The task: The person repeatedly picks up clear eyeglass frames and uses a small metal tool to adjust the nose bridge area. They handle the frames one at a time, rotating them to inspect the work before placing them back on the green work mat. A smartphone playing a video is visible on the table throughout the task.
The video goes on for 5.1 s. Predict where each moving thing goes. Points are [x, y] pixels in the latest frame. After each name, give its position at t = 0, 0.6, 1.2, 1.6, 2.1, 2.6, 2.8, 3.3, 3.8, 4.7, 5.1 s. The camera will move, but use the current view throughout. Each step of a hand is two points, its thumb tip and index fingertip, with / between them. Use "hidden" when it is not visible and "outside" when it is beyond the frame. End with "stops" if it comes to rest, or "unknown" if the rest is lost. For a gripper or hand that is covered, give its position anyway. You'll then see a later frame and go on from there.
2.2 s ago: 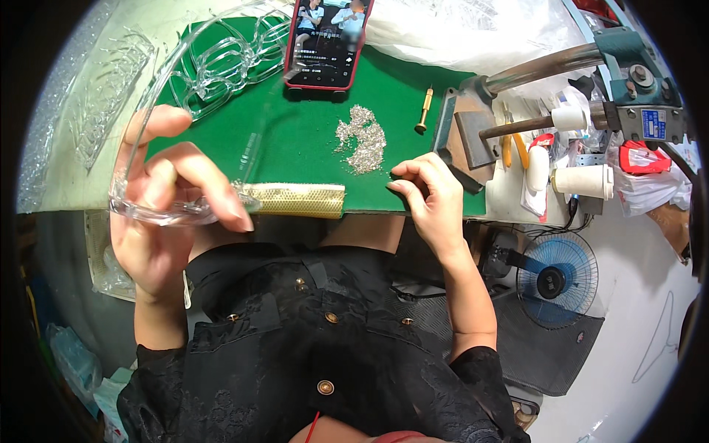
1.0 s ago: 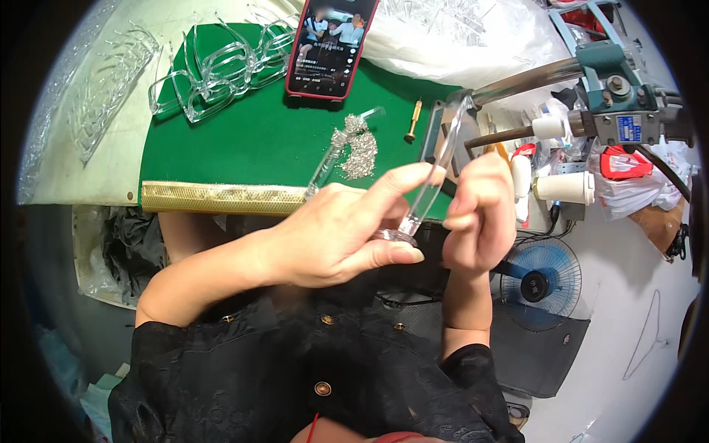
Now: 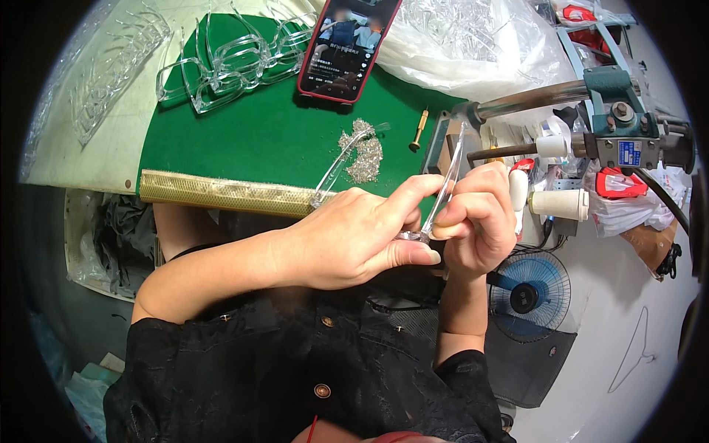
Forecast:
clear eyeglass frame: [412, 230] [413, 231] [415, 229] [416, 225] [452, 193] [496, 185] [492, 183] [498, 184] [531, 157] [516, 155] [73, 208]
left hand: [431, 267]/[437, 176] [434, 266]/[439, 176] [437, 265]/[441, 178] [439, 265]/[442, 170] [463, 224]/[475, 153] [468, 199]/[469, 186] [465, 197]/[464, 184] [478, 191]/[476, 180] [516, 171]/[505, 164] [505, 169]/[489, 161] [61, 207]/[81, 194]
right hand: [428, 234]/[441, 210] [428, 230]/[443, 209] [423, 230]/[445, 214] [424, 227]/[448, 210] [475, 201]/[461, 169] [503, 195]/[535, 168] [502, 192]/[528, 166] [514, 183]/[534, 168] [543, 157]/[549, 161] [651, 220]/[664, 206] [487, 198]/[499, 189]

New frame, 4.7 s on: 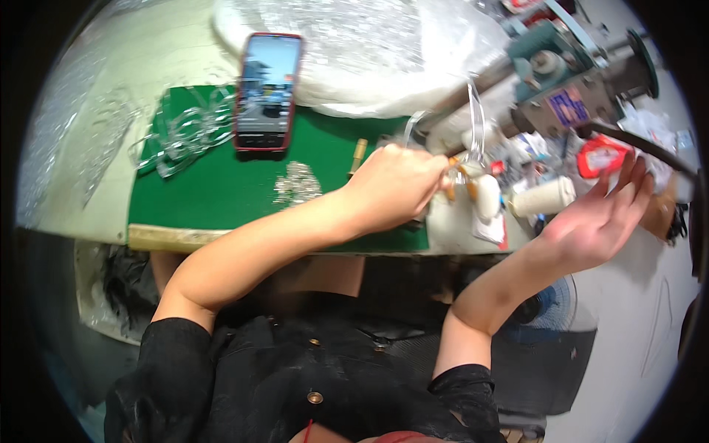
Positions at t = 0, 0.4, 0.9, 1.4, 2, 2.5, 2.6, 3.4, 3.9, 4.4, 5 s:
clear eyeglass frame: [456, 166] [81, 245] [100, 173] hidden hidden hidden hidden hidden hidden hidden hidden
stack of clear eyeglass frames: [102, 144] [102, 144] [102, 144] [115, 121] [95, 62] hidden hidden hidden hidden hidden hidden
clear eyeglass frame: hidden hidden hidden hidden hidden hidden hidden [161, 124] [134, 119] [156, 149] [212, 222]
left hand: [445, 183]/[428, 179] [72, 243]/[87, 235] [103, 181]/[94, 142] [102, 152]/[118, 119] [84, 55]/[91, 50] [197, 116]/[205, 68] [212, 147]/[216, 88] [189, 86]/[180, 93] [111, 63]/[133, 38] [113, 76]/[167, 50] [230, 282]/[232, 158]
right hand: [630, 191]/[646, 169] [448, 218]/[459, 206] [402, 224]/[403, 221] [391, 225]/[385, 221] [379, 239]/[378, 232] [374, 230]/[370, 220] [365, 228]/[362, 217] [344, 228]/[343, 216] [352, 237]/[333, 220] [347, 228]/[347, 220] [336, 226]/[342, 223]

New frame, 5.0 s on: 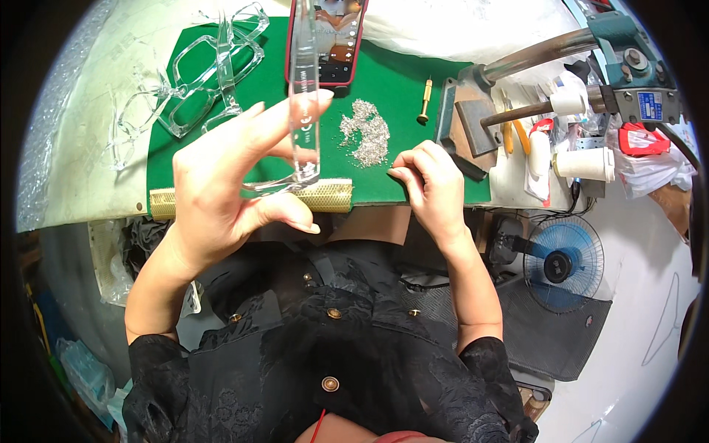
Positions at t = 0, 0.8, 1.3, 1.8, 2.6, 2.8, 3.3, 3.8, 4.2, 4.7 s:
clear eyeglass frame: [277, 179] [400, 220] [412, 218] [411, 218] [419, 215] [418, 215] [420, 214] [419, 210] [425, 210] [429, 208]
left hand: [308, 255]/[299, 90] [411, 253]/[436, 154] [429, 252]/[451, 160] [424, 250]/[445, 159] [433, 251]/[454, 163] [435, 248]/[456, 160] [433, 249]/[456, 160] [432, 246]/[454, 158] [437, 252]/[463, 167] [437, 247]/[467, 161]
right hand: [396, 170]/[404, 166] [451, 206]/[467, 207] [436, 219]/[454, 202] [441, 224]/[454, 200] [440, 225]/[459, 199] [441, 224]/[460, 198] [443, 232]/[460, 203] [442, 237]/[461, 197] [445, 252]/[456, 195] [453, 247]/[471, 187]

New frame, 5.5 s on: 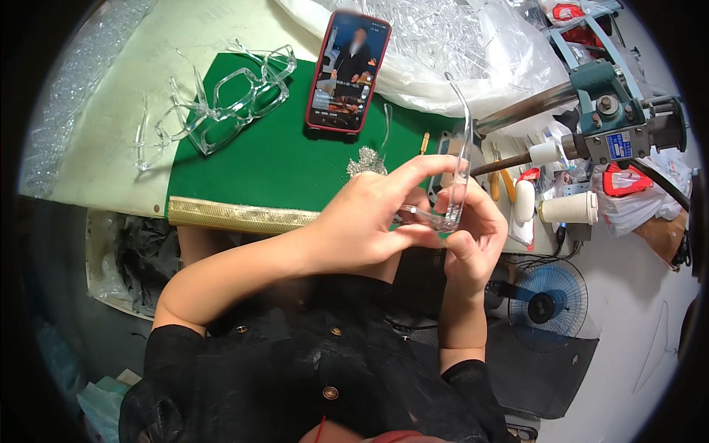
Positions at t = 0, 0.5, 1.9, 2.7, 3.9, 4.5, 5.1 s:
clear eyeglass frame: [427, 217] [518, 186] [474, 197] [238, 236] [280, 233] [370, 245] [405, 245]
left hand: [436, 238]/[459, 165] [496, 195]/[506, 188] [439, 230]/[486, 176] [259, 239]/[252, 149] [279, 254]/[278, 142] [390, 281]/[393, 186] [421, 275]/[428, 195]
right hand: [445, 239]/[450, 194] [539, 188]/[533, 163] [534, 209]/[545, 191] [401, 214]/[400, 206] [391, 204]/[399, 205] [430, 198]/[432, 204] [414, 236]/[432, 227]

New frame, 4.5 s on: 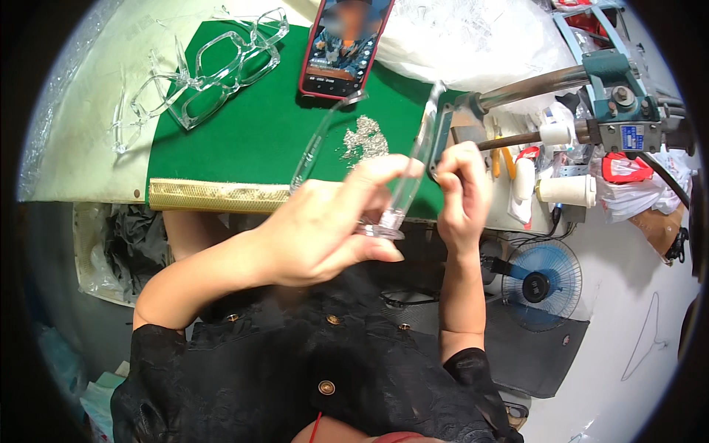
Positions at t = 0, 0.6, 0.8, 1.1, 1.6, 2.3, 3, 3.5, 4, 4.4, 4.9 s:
clear eyeglass frame: [374, 225] [411, 224] [411, 223] [413, 226] [413, 221] [412, 217] [435, 191] [513, 166] [540, 149] [538, 143] [514, 154]
left hand: [398, 265]/[398, 158] [428, 256]/[436, 169] [424, 253]/[432, 169] [431, 259]/[436, 172] [435, 254]/[438, 177] [439, 241]/[437, 172] [458, 223]/[452, 135] [492, 176]/[484, 163] [519, 160]/[506, 151] [522, 155]/[509, 149] [495, 160]/[487, 148]
right hand: [435, 172]/[437, 178] [422, 214]/[442, 204] [426, 216]/[441, 204] [431, 218]/[445, 205] [427, 219]/[445, 205] [427, 215]/[444, 204] [451, 209]/[452, 176] [539, 165]/[535, 158] [552, 144]/[552, 144] [678, 223]/[681, 183] [645, 215]/[657, 197]

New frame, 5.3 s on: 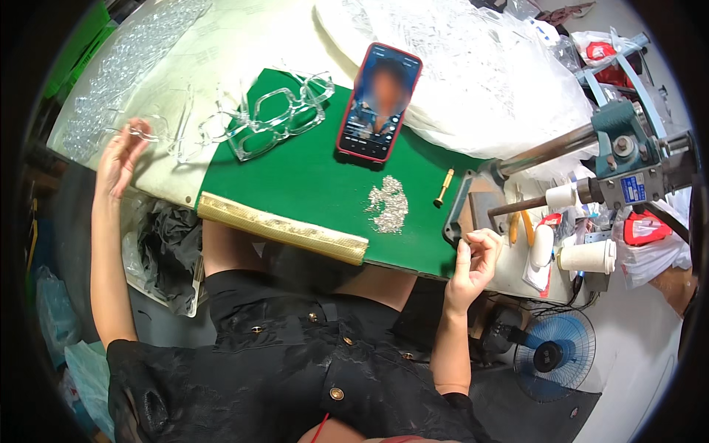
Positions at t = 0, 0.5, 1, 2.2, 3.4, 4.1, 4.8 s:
clear eyeglass frame: [138, 131] [167, 122] stops
clear eyeglass frame: [208, 131] [192, 108] [175, 84] [306, 241] [409, 273] [410, 271] [414, 270]
left hand: [127, 128]/[140, 124] [266, 111]/[255, 73] [166, 65]/[185, 70] [316, 286]/[335, 184] [418, 299]/[447, 229] stops
right hand: [461, 243]/[469, 238] [439, 242]/[444, 239] [419, 246]/[418, 226] [406, 241]/[411, 234] [427, 270]/[444, 266] [428, 271]/[445, 262] [437, 276]/[448, 266]

